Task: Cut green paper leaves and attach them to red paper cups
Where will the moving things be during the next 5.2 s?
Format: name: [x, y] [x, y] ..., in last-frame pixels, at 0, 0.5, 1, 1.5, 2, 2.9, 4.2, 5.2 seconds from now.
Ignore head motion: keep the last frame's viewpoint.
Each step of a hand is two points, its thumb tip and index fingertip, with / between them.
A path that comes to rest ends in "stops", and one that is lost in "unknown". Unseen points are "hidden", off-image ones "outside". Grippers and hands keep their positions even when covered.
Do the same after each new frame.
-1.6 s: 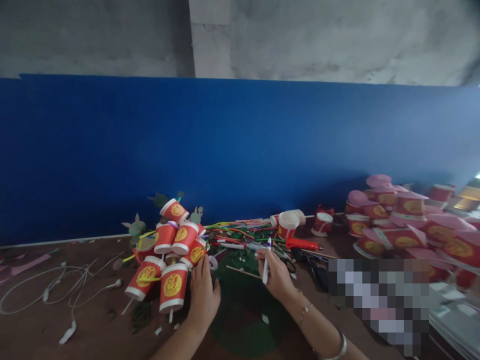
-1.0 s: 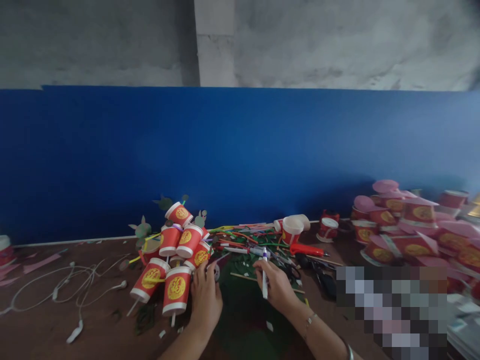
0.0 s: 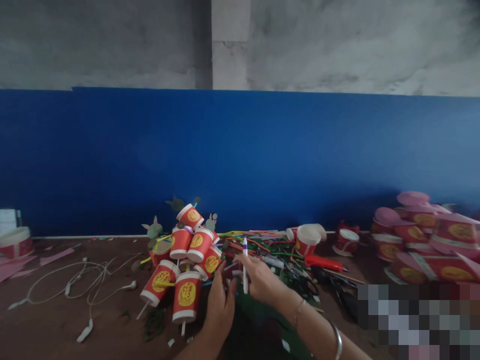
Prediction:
white marker with purple band: [245, 268] [272, 281] [265, 293] [271, 296] [251, 266] [245, 266] stops
black-handled scissors: [301, 279] [301, 279] [301, 279] [301, 279] [301, 279] [338, 313] outside outside
large round green paper sheet: [257, 325] [257, 325] [257, 325] [257, 325] [257, 325] [257, 325] [285, 327] [286, 328]
left hand: [232, 280]/[227, 263] [227, 280]/[233, 286] [233, 287]/[238, 299] [235, 293]/[240, 295] [228, 277]/[229, 282] [275, 329]/[271, 315] [267, 315]/[266, 317] [267, 317]/[268, 319]
right hand: [247, 278]/[233, 263] [267, 265]/[256, 273] [253, 276]/[257, 301] [253, 276]/[258, 296] [299, 271]/[297, 271] [307, 292]/[313, 309] [290, 332]/[292, 352] [293, 335]/[290, 353]

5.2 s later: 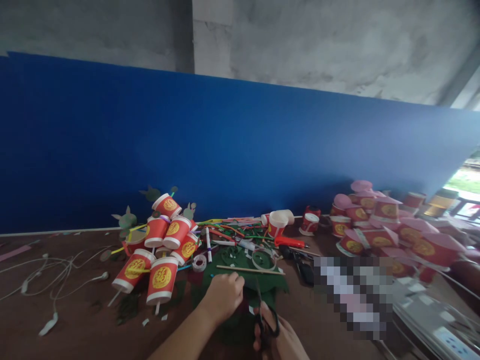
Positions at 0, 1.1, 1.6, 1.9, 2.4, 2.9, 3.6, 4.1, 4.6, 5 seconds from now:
black-handled scissors: [263, 313] [274, 313] [288, 320] [273, 309] [253, 292] [239, 276] [242, 276] [245, 273] stops
large round green paper sheet: [247, 293] [256, 294] [275, 299] [251, 289] [224, 247] [215, 239] [220, 235] [225, 235] stops
left hand: [238, 289]/[239, 292] [243, 293]/[244, 292] [244, 276]/[248, 306] [238, 300]/[234, 302] [226, 255]/[228, 271] [225, 257]/[226, 278] [220, 254]/[219, 270] stops
right hand: [257, 300]/[254, 315] [266, 297]/[264, 311] [281, 303]/[277, 317] unknown

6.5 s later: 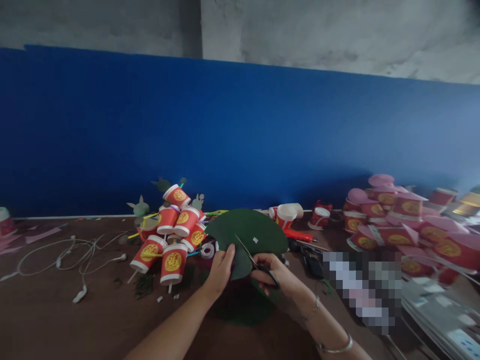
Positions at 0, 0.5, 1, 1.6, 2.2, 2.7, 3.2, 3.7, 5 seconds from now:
black-handled scissors: [257, 265] [258, 269] [263, 272] [262, 276] [261, 276] [250, 256] [249, 255] [255, 262] [252, 246]
large round green paper sheet: [247, 235] [249, 236] [255, 237] [265, 241] [262, 244] [260, 248] [264, 254] [261, 279] [261, 279]
green paper cutout piece: hidden hidden hidden hidden hidden hidden hidden [242, 271] [216, 240]
left hand: [234, 245]/[230, 264] [229, 243]/[232, 248] [231, 244]/[234, 249] [232, 244]/[231, 258] [233, 245]/[226, 263] [235, 248]/[236, 261] [237, 251]/[236, 265] [237, 252]/[233, 262] [230, 246]/[231, 251]
right hand: [249, 275]/[253, 274] [249, 276]/[251, 274] [248, 275]/[251, 272] [250, 281]/[249, 273] [250, 279]/[246, 273] [245, 277]/[246, 272] [245, 273]/[247, 268] [246, 268]/[249, 268] [241, 246]/[244, 240]

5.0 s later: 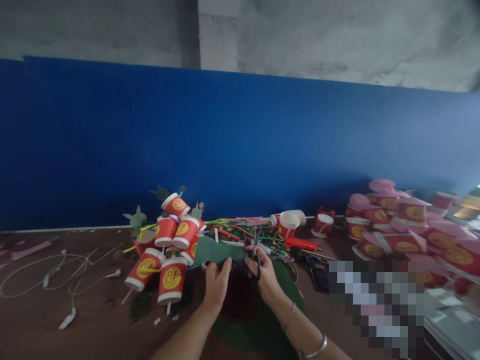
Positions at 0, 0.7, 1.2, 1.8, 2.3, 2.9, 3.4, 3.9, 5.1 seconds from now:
black-handled scissors: [256, 257] [240, 271] [242, 272] [242, 271] [241, 271] [241, 273] [242, 273] [241, 273] [255, 266]
green paper cutout piece: [217, 252] [205, 258] [206, 260] [206, 260] [205, 260] [204, 256] [205, 254] [204, 252] [248, 236]
left hand: [233, 258]/[233, 264] [228, 256]/[228, 255] [228, 257]/[226, 253] [228, 260]/[225, 255] [225, 254]/[226, 255] [224, 254]/[225, 268] [226, 254]/[222, 270] [224, 254]/[219, 270] [237, 259]/[236, 266]
right hand: [244, 258]/[247, 251] [231, 277]/[234, 277] [232, 277]/[234, 277] [231, 274]/[235, 274] [230, 273]/[235, 275] [230, 275]/[234, 276] [231, 272]/[235, 276] [230, 273]/[234, 277] [246, 258]/[248, 262]

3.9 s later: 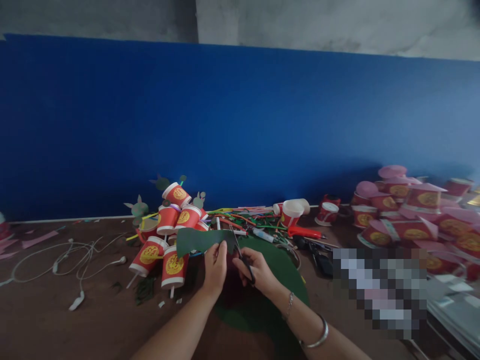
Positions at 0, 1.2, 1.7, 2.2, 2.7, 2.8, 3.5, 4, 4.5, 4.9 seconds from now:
black-handled scissors: [243, 260] [257, 253] [244, 261] stops
green paper cutout piece: [205, 240] [250, 224] [226, 214] [237, 220] [241, 221] [241, 221] [243, 221] stops
left hand: [225, 241]/[221, 257] [239, 246]/[238, 254] [219, 238]/[223, 246] [226, 240]/[227, 250] [228, 242]/[228, 252] stops
right hand: [231, 260]/[236, 264] [247, 246]/[250, 250] [236, 260]/[233, 264] [232, 267]/[233, 268] stops

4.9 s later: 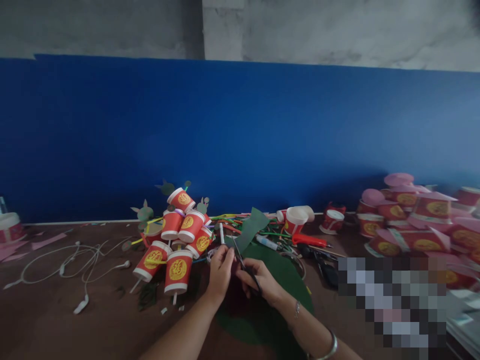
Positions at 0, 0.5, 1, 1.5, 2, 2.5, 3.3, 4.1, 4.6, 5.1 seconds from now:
green paper cutout piece: [249, 229] [251, 229] [254, 231] [256, 232] [255, 237] [227, 251] [229, 248] [235, 254] stops
right hand: [235, 274]/[240, 276] [234, 273]/[240, 276] [235, 273]/[242, 275] [238, 274]/[243, 275] [239, 274]/[244, 277] [240, 274]/[243, 278] [247, 268]/[240, 271] stops

